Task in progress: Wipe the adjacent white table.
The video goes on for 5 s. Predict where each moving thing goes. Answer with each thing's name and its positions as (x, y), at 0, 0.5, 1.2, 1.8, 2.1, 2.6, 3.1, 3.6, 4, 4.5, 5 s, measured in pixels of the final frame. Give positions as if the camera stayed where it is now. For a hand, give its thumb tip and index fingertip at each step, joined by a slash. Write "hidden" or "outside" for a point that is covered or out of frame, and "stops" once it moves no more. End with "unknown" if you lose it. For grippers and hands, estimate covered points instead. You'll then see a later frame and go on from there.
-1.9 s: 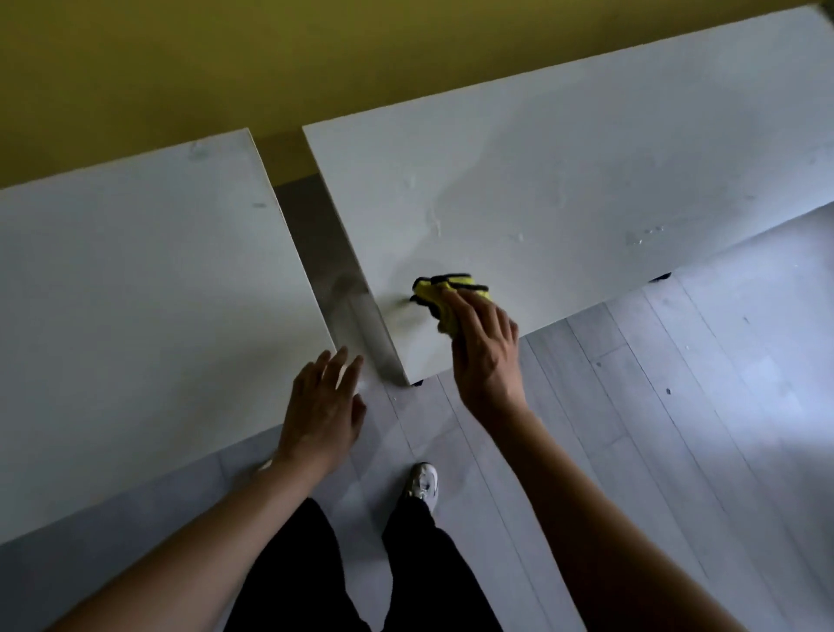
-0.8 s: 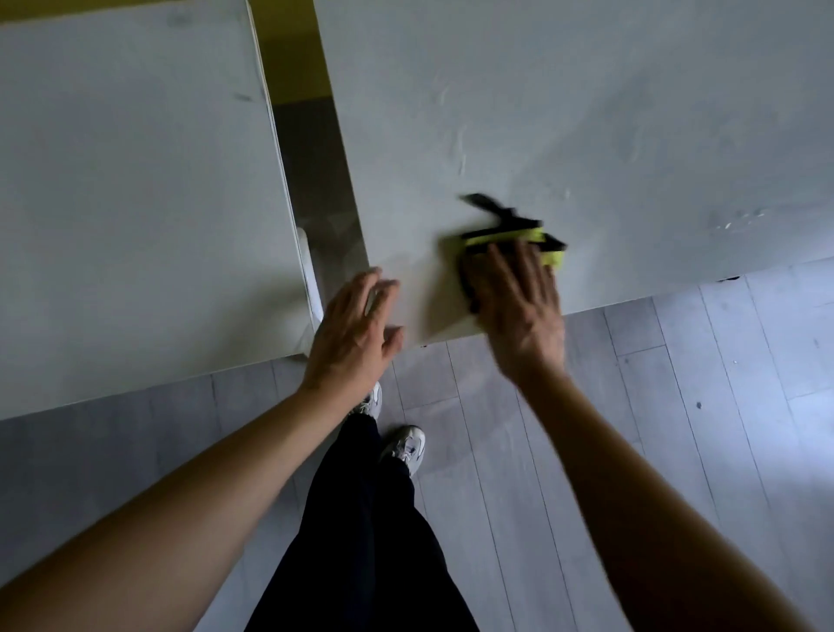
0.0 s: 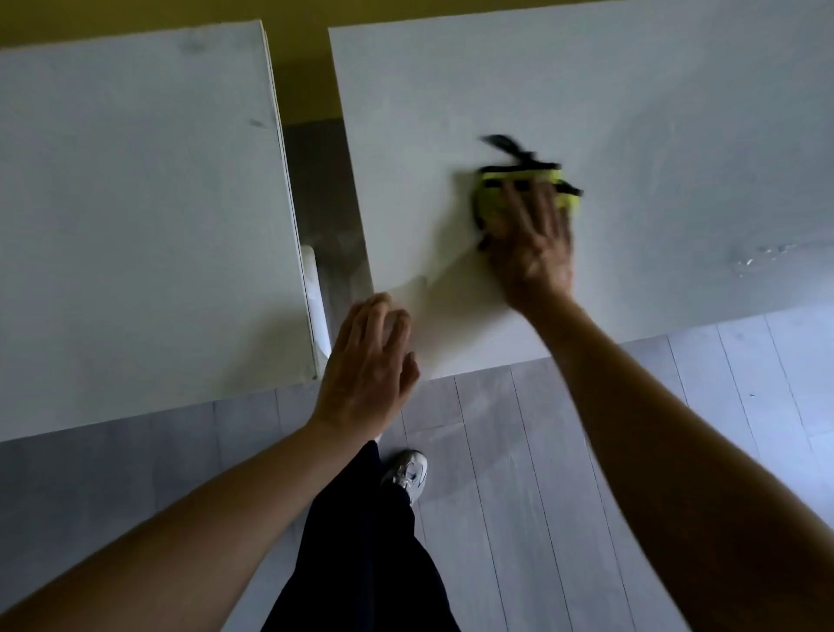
yellow cleaning cloth with black trim: (525, 199) (439, 157) (529, 98) (548, 39) (380, 27) (586, 14) (420, 106) (558, 151) (480, 266) (725, 262) (724, 233)
left hand: (407, 351)/(395, 320) (418, 300)/(419, 267) (406, 230)/(412, 202) (411, 217)/(410, 169) (412, 217)/(409, 173) (412, 215)/(410, 170) (397, 211)/(375, 178) (391, 211)/(380, 174) (422, 222)/(408, 187) (526, 280)/(526, 236) (554, 265)/(541, 229)
right hand: (490, 231)/(509, 189) (407, 189)/(407, 147) (490, 117)/(508, 86) (512, 49)/(533, 23) (347, 57)/(350, 22) (553, 29)/(567, 2) (392, 148)/(389, 103) (518, 178)/(530, 141) (443, 304)/(453, 259) (671, 267)/(705, 237) (678, 262)/(696, 219)

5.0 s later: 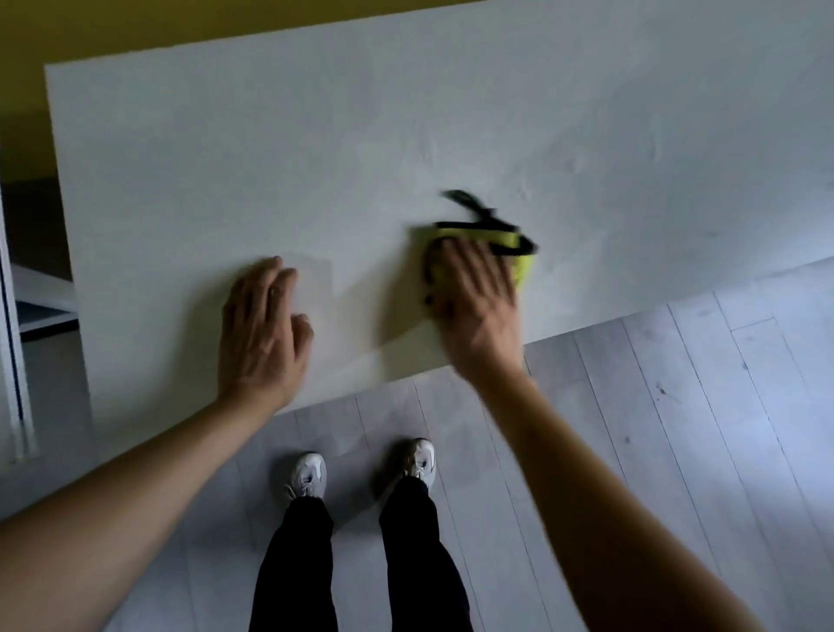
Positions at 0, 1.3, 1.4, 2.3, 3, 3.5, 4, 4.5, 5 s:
yellow cleaning cloth with black trim: (480, 261) (544, 163) (434, 161) (378, 90) (558, 23) (330, 17) (473, 25) (514, 77) (477, 170)
left hand: (294, 310)/(285, 271) (292, 215)/(267, 176) (290, 214)/(268, 174) (306, 211)/(294, 165) (296, 151)/(276, 113) (291, 151)/(269, 110) (294, 145)/(271, 110) (300, 147)/(284, 108) (383, 209)/(381, 173)
right hand: (438, 294)/(454, 247) (509, 181)/(530, 147) (397, 198)/(406, 153) (341, 133)/(347, 83) (522, 25)/(545, 2) (310, 66)/(304, 29) (440, 51)/(450, 22) (482, 106)/(489, 74) (441, 207)/(451, 163)

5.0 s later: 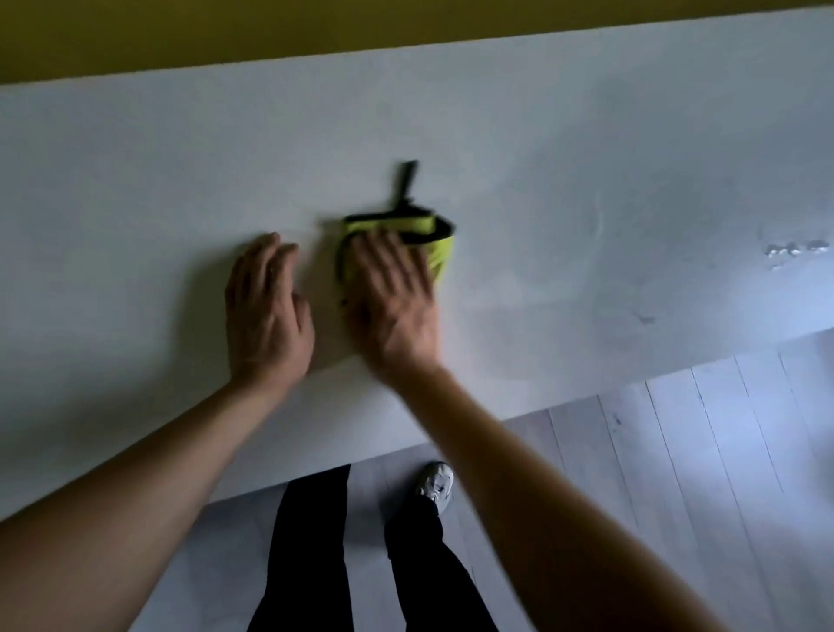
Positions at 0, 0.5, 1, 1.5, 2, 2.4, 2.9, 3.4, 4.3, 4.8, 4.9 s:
yellow cleaning cloth with black trim: (395, 253) (681, 284) (495, 326) (725, 260) (473, 255) (710, 181) (539, 167) (605, 110) (446, 43) (706, 43) (683, 52)
left hand: (286, 294)/(288, 250) (440, 319)/(435, 272) (434, 319)/(435, 272) (428, 308)/(417, 262) (418, 302)/(400, 256) (429, 302)/(421, 255) (428, 297)/(418, 253) (458, 166)/(445, 125) (430, 153)/(411, 115) (435, 149)/(416, 108) (434, 150)/(417, 109)
right hand: (354, 292)/(366, 244) (640, 297)/(657, 265) (449, 373)/(457, 326) (683, 262)/(711, 233) (448, 302)/(443, 255) (671, 183)/(692, 157) (508, 204)/(508, 163) (559, 138)/(577, 98) (420, 96)/(416, 44) (675, 48)/(686, 31) (641, 65)/(647, 48)

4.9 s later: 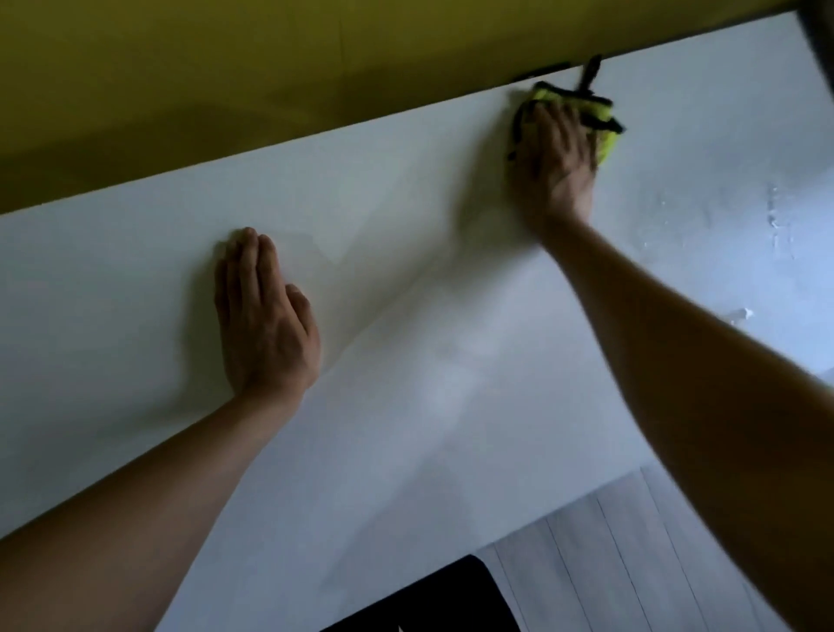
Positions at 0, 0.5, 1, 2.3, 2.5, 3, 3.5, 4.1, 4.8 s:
yellow cleaning cloth with black trim: (566, 124) (475, 273) (518, 372) (828, 322) outside (667, 267) (586, 217) (756, 112) (586, 105)
left hand: (281, 285)/(251, 240) (291, 294)/(274, 247) (428, 378)/(419, 336) (583, 334)/(577, 289) (582, 334)/(574, 289) (572, 331)/(555, 288) (561, 329)/(539, 292) (560, 306)/(541, 266) (518, 212)/(496, 172)
right hand: (519, 145)/(529, 114) (441, 319)/(445, 268) (484, 429)/(488, 380) (786, 338)/(800, 302) (808, 319)/(829, 288) (638, 310)/(637, 263) (558, 270)/(557, 219) (716, 131)/(735, 90) (569, 154)/(561, 108)

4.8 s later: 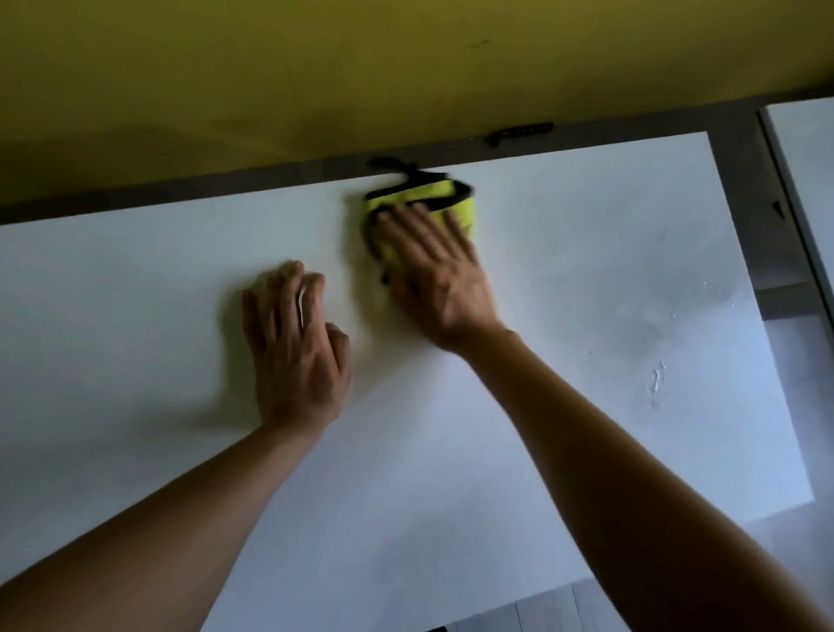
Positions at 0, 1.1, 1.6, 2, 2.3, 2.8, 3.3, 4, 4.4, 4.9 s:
yellow cleaning cloth with black trim: (418, 219) (598, 176) (505, 280) (683, 224) (563, 185) (673, 170) (739, 204) (752, 264) (609, 352) (785, 341)
left hand: (325, 325)/(311, 276) (324, 323)/(304, 290) (388, 319)/(381, 275) (543, 306)/(531, 262) (535, 304)/(517, 258) (534, 302)/(521, 256) (533, 300)/(519, 257) (530, 298)/(521, 259) (523, 299)/(519, 260) (534, 301)/(523, 259)
right hand: (395, 269)/(394, 217) (545, 200)/(571, 156) (474, 328)/(475, 276) (636, 248)/(660, 204) (538, 235)/(528, 189) (627, 209)/(632, 161) (697, 228)/(715, 189) (707, 286)/(718, 247) (570, 398)/(579, 348) (744, 354)/(769, 321)

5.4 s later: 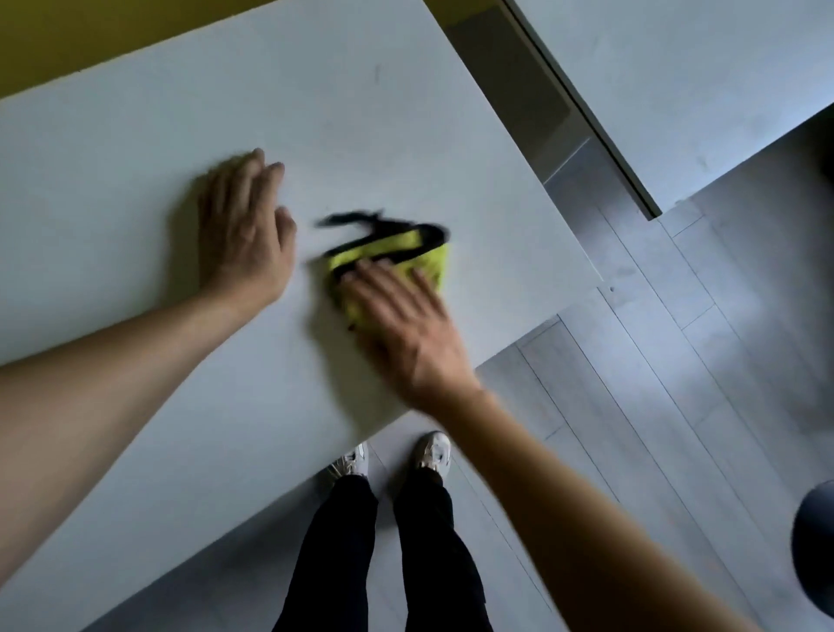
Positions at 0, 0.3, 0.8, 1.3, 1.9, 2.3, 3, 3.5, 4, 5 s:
yellow cleaning cloth with black trim: (386, 268) (541, 207) (507, 280) (562, 276) (508, 172) (452, 57) outside outside (509, 138) (560, 215)
left hand: (275, 209)/(271, 170) (366, 292)/(358, 243) (355, 292)/(358, 243) (356, 293)/(356, 245) (354, 295)/(353, 247) (373, 175)/(363, 137) (384, 133)/(377, 78) (381, 129)/(375, 71) (385, 132)/(376, 78) (389, 126)/(379, 78)
right hand: (362, 324)/(358, 273) (506, 231)/(519, 193) (469, 318)/(478, 273) (518, 314)/(529, 268) (464, 215)/(477, 158) (436, 80)/(467, 37) (409, 6)/(433, 7) outside (498, 148)/(518, 147) (550, 224)/(569, 219)

